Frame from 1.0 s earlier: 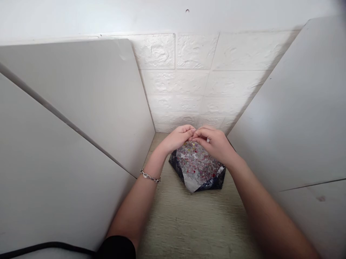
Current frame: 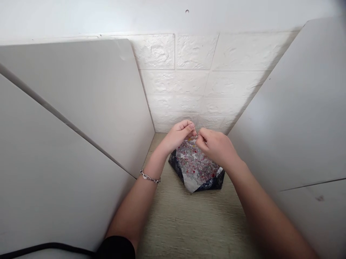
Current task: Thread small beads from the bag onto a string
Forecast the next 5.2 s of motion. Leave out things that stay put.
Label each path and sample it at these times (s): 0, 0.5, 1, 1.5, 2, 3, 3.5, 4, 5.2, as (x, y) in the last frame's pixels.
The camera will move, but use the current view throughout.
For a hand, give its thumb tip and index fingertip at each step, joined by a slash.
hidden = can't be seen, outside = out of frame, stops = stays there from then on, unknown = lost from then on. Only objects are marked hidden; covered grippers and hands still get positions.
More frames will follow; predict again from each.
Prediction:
string of small colorful beads: (191, 137) (190, 137) (189, 136) (197, 136) (194, 138) (190, 138) (191, 137) (192, 137) (200, 135)
left hand: (196, 125)/(194, 132) (192, 121)/(191, 126) (189, 121)/(187, 127) (195, 129)/(193, 133) (198, 125)/(194, 131) (193, 125)/(193, 130) (189, 123)/(190, 128) (184, 119)/(189, 125) (200, 135)/(195, 141)
right hand: (200, 138)/(202, 143) (200, 139)/(203, 145) (199, 142)/(203, 147) (207, 132)/(211, 139) (205, 129)/(204, 133) (195, 132)/(195, 129) (197, 130)/(195, 123) (191, 137)/(188, 136) (201, 129)/(199, 132)

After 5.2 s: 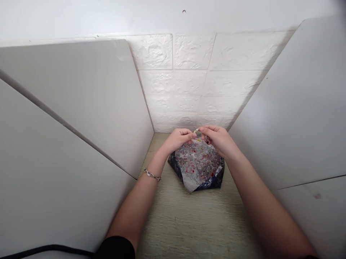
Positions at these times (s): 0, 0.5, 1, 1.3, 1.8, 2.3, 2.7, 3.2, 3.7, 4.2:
string of small colorful beads: (198, 135) (198, 137) (200, 136) (202, 132) (210, 136) (215, 137) (214, 137) (196, 132) (193, 137) (194, 136)
left hand: (198, 134)/(194, 141) (197, 139)/(194, 145) (195, 139)/(195, 143) (199, 137)/(196, 143) (202, 139)/(200, 144) (205, 144)/(202, 149) (203, 139)/(202, 144) (193, 127)/(192, 130) (196, 131)/(194, 134) (195, 130)/(193, 124)
right hand: (199, 128)/(197, 131) (200, 127)/(200, 136) (206, 121)/(208, 134) (203, 130)/(201, 125) (212, 131)/(198, 125) (220, 135)/(200, 127) (218, 137)/(200, 126) (197, 130)/(201, 138) (195, 135)/(193, 137) (196, 135)/(196, 137)

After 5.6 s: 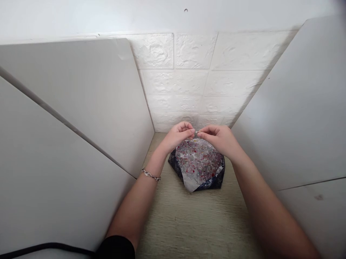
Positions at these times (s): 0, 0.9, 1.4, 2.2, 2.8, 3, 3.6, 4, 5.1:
left hand: (195, 130)/(191, 130) (195, 133)/(194, 135) (194, 133)/(193, 135) (194, 125)/(197, 138) (196, 130)/(197, 136) (196, 131)/(198, 134) (196, 130)/(191, 135) (197, 128)/(197, 133) (195, 129)/(195, 131)

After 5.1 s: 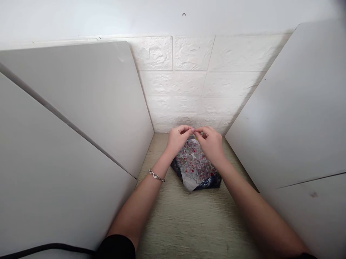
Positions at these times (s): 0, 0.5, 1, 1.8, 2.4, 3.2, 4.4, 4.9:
left hand: (194, 129)/(194, 131) (197, 130)/(194, 133) (196, 135)/(192, 139) (196, 132)/(193, 136) (194, 132)/(191, 135) (192, 130)/(192, 133) (191, 129)/(192, 131) (193, 131)/(194, 132)
right hand: (196, 132)/(193, 133) (196, 130)/(194, 131) (195, 131)/(193, 134) (194, 133)/(193, 136) (195, 137)/(192, 141) (195, 134)/(194, 136) (193, 133)/(192, 131) (193, 133)/(192, 134)

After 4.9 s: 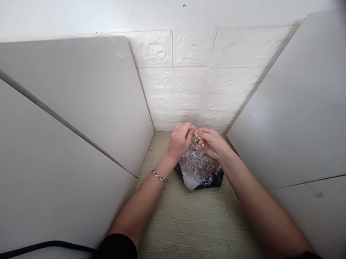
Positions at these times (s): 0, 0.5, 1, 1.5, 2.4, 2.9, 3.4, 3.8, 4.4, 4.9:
string of small colorful beads: (199, 140) (191, 133) (180, 134) (189, 134) (189, 135) (195, 134) (195, 133) (198, 133) (200, 133) (203, 134)
left hand: (194, 129)/(195, 130) (185, 119)/(185, 122) (176, 121)/(176, 124) (187, 121)/(184, 125) (185, 119)/(182, 122) (195, 126)/(195, 125) (190, 127)/(194, 125) (199, 134)/(199, 127) (200, 129)/(201, 129) (204, 134)/(207, 131)
right hand: (194, 132)/(193, 133) (196, 131)/(199, 133) (189, 143)/(188, 146) (196, 131)/(196, 134) (198, 128)/(202, 132) (198, 127)/(198, 128) (202, 126)/(201, 117) (205, 124)/(204, 117) (204, 123)/(205, 120) (205, 122)/(207, 121)

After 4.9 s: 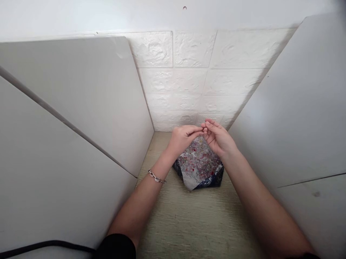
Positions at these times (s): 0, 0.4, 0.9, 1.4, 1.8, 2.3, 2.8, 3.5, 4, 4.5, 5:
string of small colorful beads: (203, 135) (204, 134) (207, 130) (196, 130) (193, 131) (194, 133) (193, 134) (196, 136) stops
left hand: (203, 134)/(207, 131) (205, 134)/(209, 135) (204, 131)/(206, 133) (191, 122)/(189, 124) (190, 123)/(190, 126) (195, 127)/(194, 129) (194, 128)/(193, 128) (196, 131)/(198, 132) (197, 129)/(197, 133) (195, 129)/(194, 133) (196, 131)/(195, 135)
right hand: (205, 122)/(207, 121) (204, 122)/(207, 121) (205, 124)/(208, 121) (209, 122)/(208, 118) (199, 127)/(196, 127) (198, 128)/(196, 128) (199, 130)/(195, 130) (198, 132)/(195, 134) (198, 129)/(195, 129) (197, 134)/(193, 134) (196, 134)/(195, 134)

